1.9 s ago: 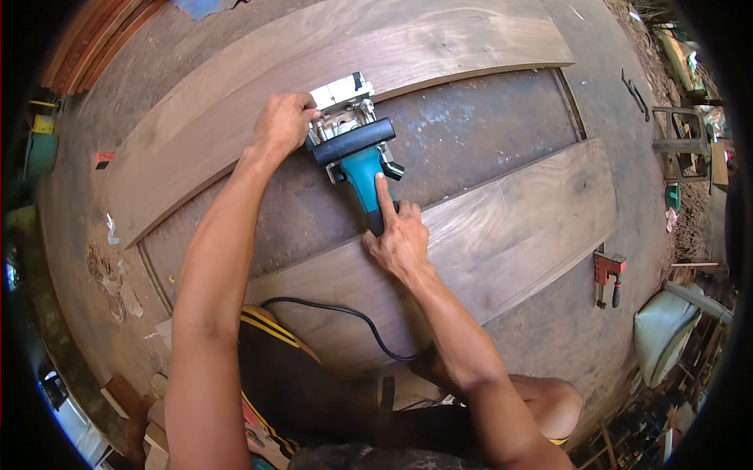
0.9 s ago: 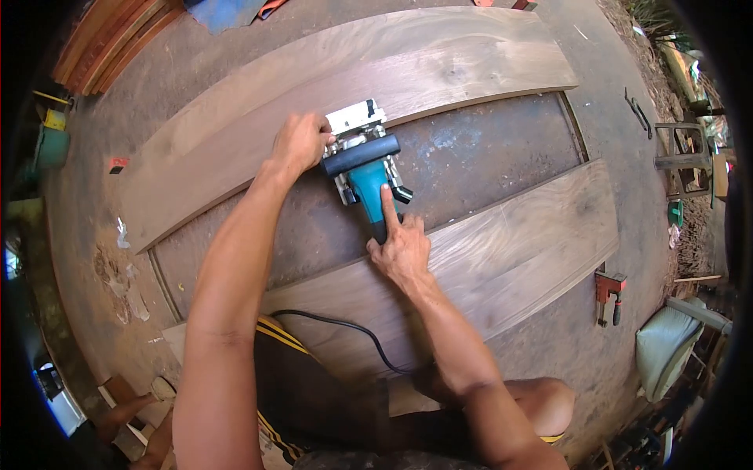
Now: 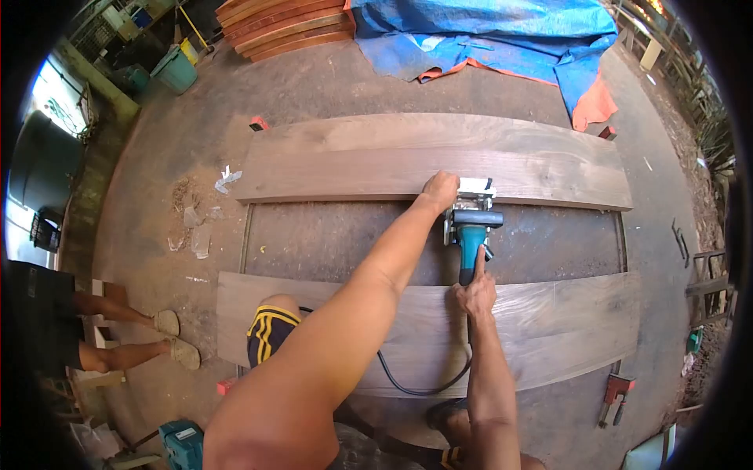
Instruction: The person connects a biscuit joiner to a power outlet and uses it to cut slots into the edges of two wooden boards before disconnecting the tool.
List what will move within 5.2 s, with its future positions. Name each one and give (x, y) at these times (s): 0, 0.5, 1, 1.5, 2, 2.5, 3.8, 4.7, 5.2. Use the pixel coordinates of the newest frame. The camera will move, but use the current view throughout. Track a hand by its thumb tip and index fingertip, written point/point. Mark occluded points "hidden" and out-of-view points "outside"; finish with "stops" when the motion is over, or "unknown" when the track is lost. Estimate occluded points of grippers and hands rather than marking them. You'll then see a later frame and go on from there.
teal biscuit joiner: (473, 226) (370, 225) (361, 222) (361, 222) (360, 226) (363, 224) (362, 215) (361, 214) (363, 220)
left hand: (454, 192)/(454, 190) (357, 192)/(357, 186) (348, 188)/(351, 186) stops
right hand: (457, 288)/(485, 246) (359, 285)/(384, 244) (345, 279)/(369, 242) (345, 281)/(370, 242) (344, 280)/(369, 244) (348, 281)/(371, 244) (347, 268)/(374, 232) (344, 270)/(370, 231) (349, 278)/(372, 240)

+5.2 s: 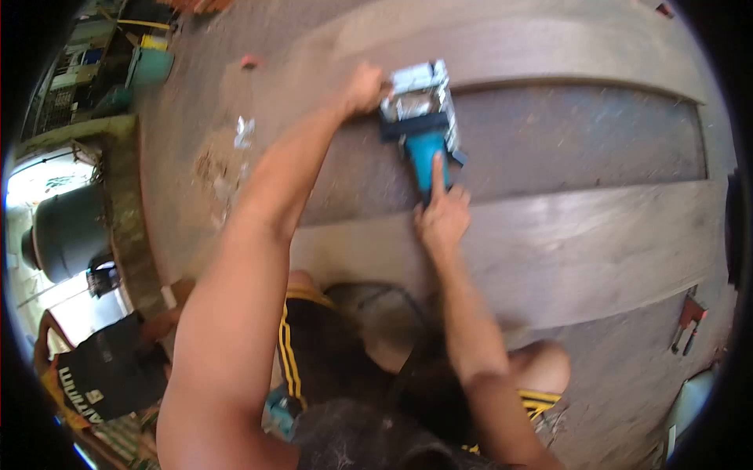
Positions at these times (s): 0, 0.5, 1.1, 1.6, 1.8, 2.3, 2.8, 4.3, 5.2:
teal biscuit joiner: (421, 130) (418, 134) (291, 170) (282, 170) (282, 170) (282, 169) (282, 171) (286, 167) hidden
black power cord: (382, 286) (382, 286) (382, 286) (382, 286) (382, 286) (382, 286) (382, 286) (382, 286) (345, 405)
left hand: (391, 96)/(390, 86) (390, 99)/(391, 93) (273, 142)/(277, 137) (266, 142)/(268, 142) (267, 142)/(268, 141) (268, 141)/(271, 137) (266, 143)/(269, 142) (266, 142)/(270, 140) outside
right hand: (424, 209)/(442, 156) (419, 211)/(437, 159) (297, 228)/(301, 188) (287, 226)/(288, 188) (288, 227)/(289, 188) (286, 226)/(289, 188) (286, 228)/(290, 189) (289, 219)/(307, 202) unknown

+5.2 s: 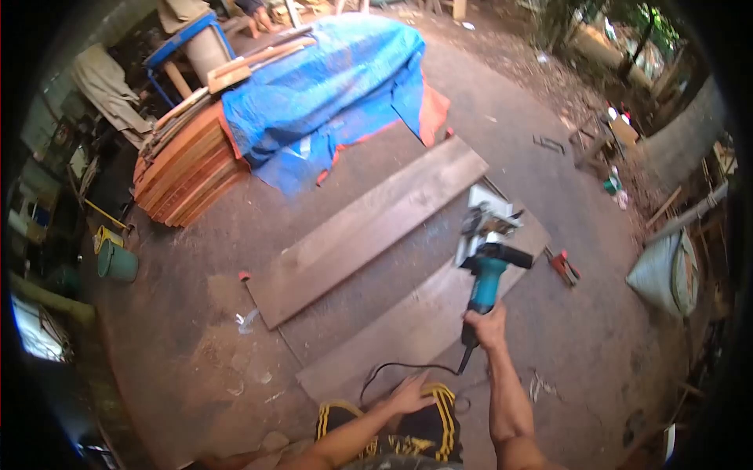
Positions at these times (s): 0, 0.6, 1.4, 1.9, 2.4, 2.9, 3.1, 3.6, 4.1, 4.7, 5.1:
teal biscuit joiner: (491, 253) (615, 272) (641, 239) (472, 376) (351, 374) (354, 366) (355, 370) stops
black power cord: (400, 364) (464, 386) (443, 153) (455, 205) (411, 251) (385, 272) stops
left hand: (433, 401)/(425, 373) (457, 381)/(468, 365) (480, 106)/(480, 109) (491, 197)/(488, 195) (428, 248)/(430, 249) (391, 358)/(394, 362) (373, 376)/(376, 380) (376, 379)/(380, 381) stops
right hand: (465, 315)/(477, 302) (571, 297)/(574, 292) (590, 193)/(595, 224) (450, 333)/(445, 355) (338, 343)/(331, 355) (339, 341)/(335, 357) (337, 342)/(334, 360) (338, 345)/(336, 364) stops

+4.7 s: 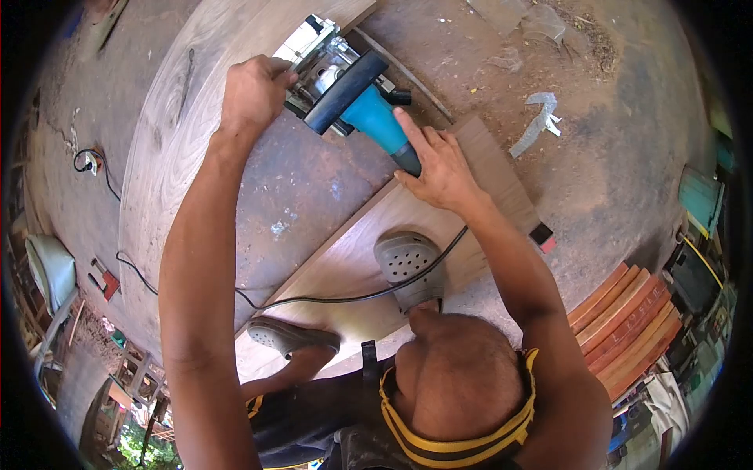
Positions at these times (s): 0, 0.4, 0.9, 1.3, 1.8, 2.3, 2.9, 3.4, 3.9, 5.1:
teal biscuit joiner: (353, 96) (349, 95) (350, 96) (350, 95) (350, 95) (342, 88) (349, 94) (341, 109) (248, 186) (251, 241)
black power cord: (318, 300) (318, 300) (318, 300) (318, 300) (318, 300) (318, 300) (318, 300) (289, 299) (243, 347) (274, 348)
left hand: (291, 74)/(285, 66) (291, 75)/(286, 66) (292, 77)/(287, 64) (292, 75)/(286, 66) (290, 73)/(288, 64) (290, 76)/(287, 67) (287, 90)/(282, 71) (290, 314)/(279, 297) (232, 361)/(225, 356) (201, 317)/(192, 305)
right hand: (401, 167)/(401, 109) (401, 169)/(390, 112) (401, 171)/(390, 111) (401, 170)/(390, 112) (402, 170)/(390, 111) (395, 164)/(382, 102) (397, 167)/(402, 101) (395, 192)/(395, 131) (304, 303)/(306, 250) (293, 292)/(288, 254)

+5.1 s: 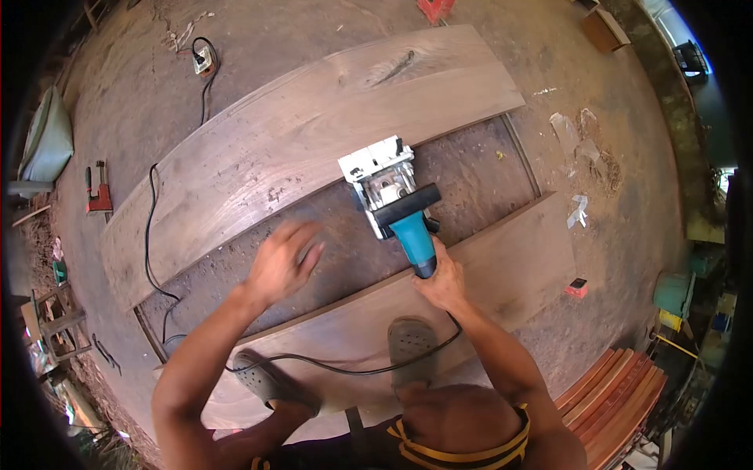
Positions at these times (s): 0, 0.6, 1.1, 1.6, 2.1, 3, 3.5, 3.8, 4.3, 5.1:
teal biscuit joiner: (400, 209) (399, 202) (394, 201) (394, 203) (394, 202) (393, 202) (394, 200) (388, 189) stops
left hand: (318, 248)/(317, 227) (383, 181)/(373, 177) (362, 166)/(358, 161) (362, 165)/(359, 162) (360, 165)/(360, 162) (361, 166)/(360, 163) (360, 165)/(361, 162) (359, 161)/(357, 157) (356, 152)/(354, 148) (350, 161)/(342, 155)
right hand: (417, 276)/(432, 234) (410, 267)/(430, 225) (411, 269)/(427, 218) (412, 268)/(425, 218) (412, 268)/(426, 218) (406, 269)/(424, 218) (405, 267)/(422, 217) (403, 251)/(418, 201) stops

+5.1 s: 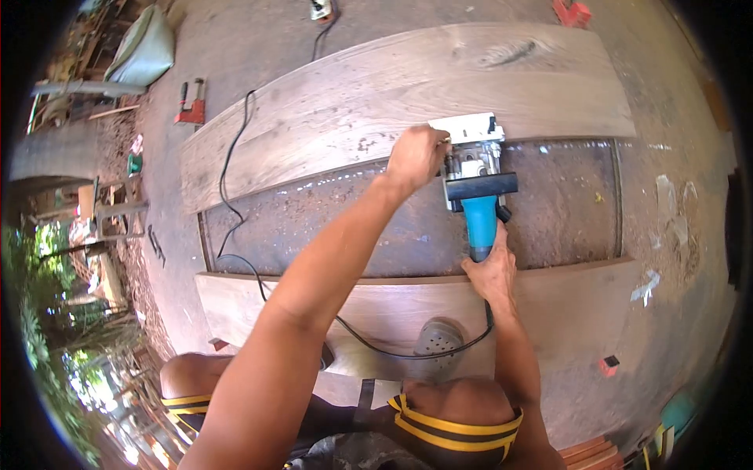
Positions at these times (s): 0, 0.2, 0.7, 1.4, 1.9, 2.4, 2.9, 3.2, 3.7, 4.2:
teal biscuit joiner: (476, 188) (479, 186) (491, 195) (423, 209) (339, 213) stops
black power cord: (344, 323) (344, 323) (277, 309) (213, 334) (267, 283) stops
left hand: (447, 151)/(442, 141) (380, 235)/(375, 215) (267, 267)/(257, 256) (208, 325)/(197, 323) (249, 213)/(253, 194) (302, 188)/(305, 175) (316, 177)/(318, 170) (317, 175)/(319, 167) stops
right hand: (469, 258)/(500, 217) (475, 261)/(503, 219) (480, 264)/(502, 226) (424, 291)/(448, 252) (326, 277)/(359, 249) (343, 273)/(373, 243) stops

